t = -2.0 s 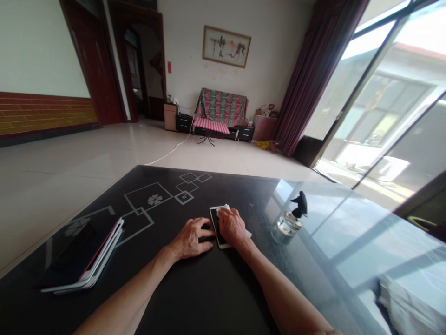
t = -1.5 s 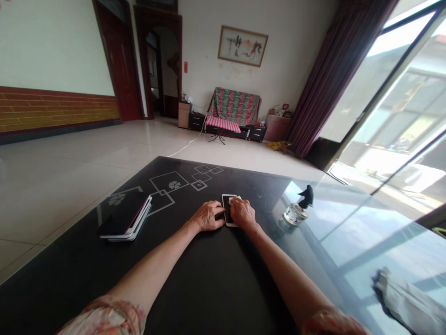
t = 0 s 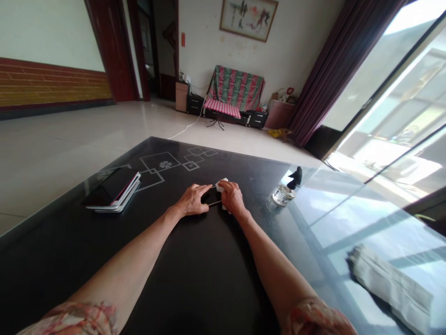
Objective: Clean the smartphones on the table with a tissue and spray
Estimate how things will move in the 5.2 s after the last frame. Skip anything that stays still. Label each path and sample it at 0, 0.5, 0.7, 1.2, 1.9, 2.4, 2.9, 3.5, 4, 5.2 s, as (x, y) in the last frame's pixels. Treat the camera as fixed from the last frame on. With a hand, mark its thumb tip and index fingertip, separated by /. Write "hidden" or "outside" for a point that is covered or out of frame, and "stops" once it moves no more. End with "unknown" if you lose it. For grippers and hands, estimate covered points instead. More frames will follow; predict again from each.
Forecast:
white smartphone with black screen: (212, 196) (213, 193) (211, 192) (212, 191) (211, 191) (211, 192) (207, 191) (202, 190) (206, 193) (215, 196)
white tissue: (222, 186) (225, 187) (224, 187) (225, 187) (222, 185) (219, 190) (215, 186) (214, 186) (217, 193) (212, 198)
left hand: (204, 205)/(212, 186) (205, 200)/(207, 182) (206, 198)/(205, 181) (206, 197)/(205, 182) (206, 198)/(204, 180) (207, 198)/(204, 179) (203, 199)/(202, 178) (196, 199)/(196, 180) (195, 199)/(196, 179) (193, 200)/(200, 180)
right hand: (226, 192)/(217, 185) (224, 193)/(219, 189) (225, 192)/(219, 188) (223, 191)/(218, 189) (218, 193)/(214, 192) (215, 198)/(209, 193) (211, 193)/(205, 190) (209, 191)/(204, 186) (209, 194)/(203, 189) (203, 199)/(195, 192)

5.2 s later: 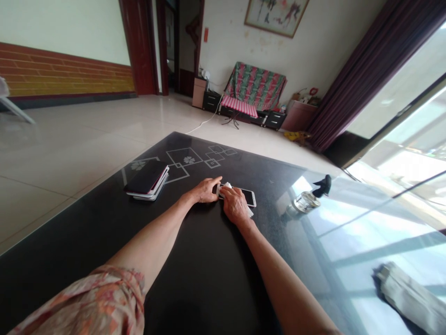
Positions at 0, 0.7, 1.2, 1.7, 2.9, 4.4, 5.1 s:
white tissue: (235, 197) (236, 200) (238, 199) (240, 203) (248, 204) (256, 193) (251, 193)
right hand: (226, 197)/(219, 190) (227, 199)/(220, 192) (228, 197)/(221, 190) (229, 204)/(223, 195) (240, 205)/(234, 197) (254, 196)/(246, 191) (248, 199)/(240, 193)

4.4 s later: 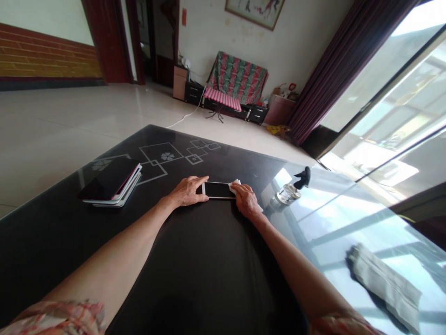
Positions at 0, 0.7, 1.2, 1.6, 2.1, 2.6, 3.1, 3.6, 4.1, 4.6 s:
white tissue: (240, 189) (235, 189) (232, 194) (235, 190) (240, 192) (240, 196) (240, 197) (240, 194) stops
right hand: (238, 192)/(230, 187) (232, 195)/(224, 190) (227, 199)/(218, 193) (230, 194)/(223, 187) (231, 194)/(225, 186) (230, 199)/(223, 190) (230, 200)/(223, 190) (233, 194)/(225, 187) (235, 194)/(228, 186) (236, 192)/(230, 185)

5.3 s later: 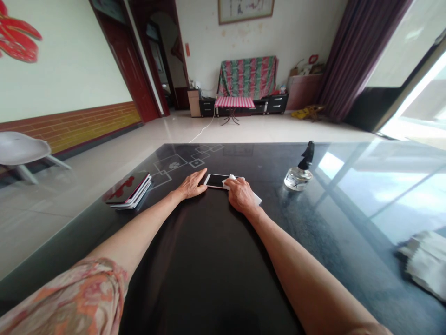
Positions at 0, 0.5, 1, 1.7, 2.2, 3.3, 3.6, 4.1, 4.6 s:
white smartphone with black screen: (224, 181) (223, 182) (222, 182) (225, 180) (222, 181) (227, 180) (229, 184) (231, 195) (230, 193)
white tissue: (239, 187) (236, 185) (235, 181) (223, 185) (236, 175) (226, 179) (226, 187) (227, 197) (225, 200)
left hand: (205, 186)/(206, 169) (210, 188)/(213, 169) (213, 190)/(213, 167) (209, 192)/(213, 167) (209, 191)/(213, 167) (213, 189)/(213, 168) (212, 194)/(216, 173) (211, 203)/(215, 178) (212, 204)/(214, 178)
right hand: (231, 189)/(223, 184) (233, 189)/(223, 184) (233, 184)/(224, 180) (216, 195)/(211, 185) (234, 177)/(230, 173) (216, 185)/(212, 178) (216, 192)/(210, 185) (214, 200)/(209, 193) (214, 204)/(209, 196)

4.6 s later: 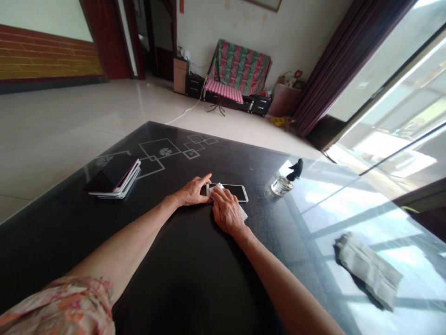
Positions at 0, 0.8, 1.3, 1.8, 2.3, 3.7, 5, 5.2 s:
white tissue: (226, 199) (226, 198) (235, 203) (244, 196) (250, 208) (241, 199) (226, 195) (224, 195)
right hand: (215, 202)/(209, 193) (213, 199)/(208, 190) (226, 206)/(221, 196) (237, 194)/(232, 188) (241, 210)/(236, 199) (230, 194)/(226, 190) (216, 195)/(212, 188) (214, 196)/(208, 189)

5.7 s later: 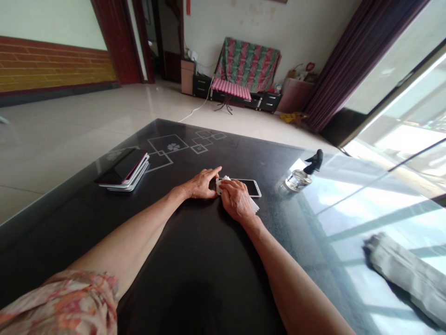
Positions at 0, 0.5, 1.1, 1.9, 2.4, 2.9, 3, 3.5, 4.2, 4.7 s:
white tissue: (233, 192) (236, 192) (237, 193) (240, 201) (236, 192) (243, 202) (243, 199) (245, 195) (240, 195) (240, 200)
right hand: (224, 190)/(218, 188) (224, 190)/(217, 184) (224, 190)/(218, 183) (225, 197)/(219, 191) (223, 188)/(219, 182) (229, 199)/(223, 191) (230, 195)/(224, 188) (233, 190)/(228, 183) (226, 191)/(220, 185) (226, 198)/(219, 192)

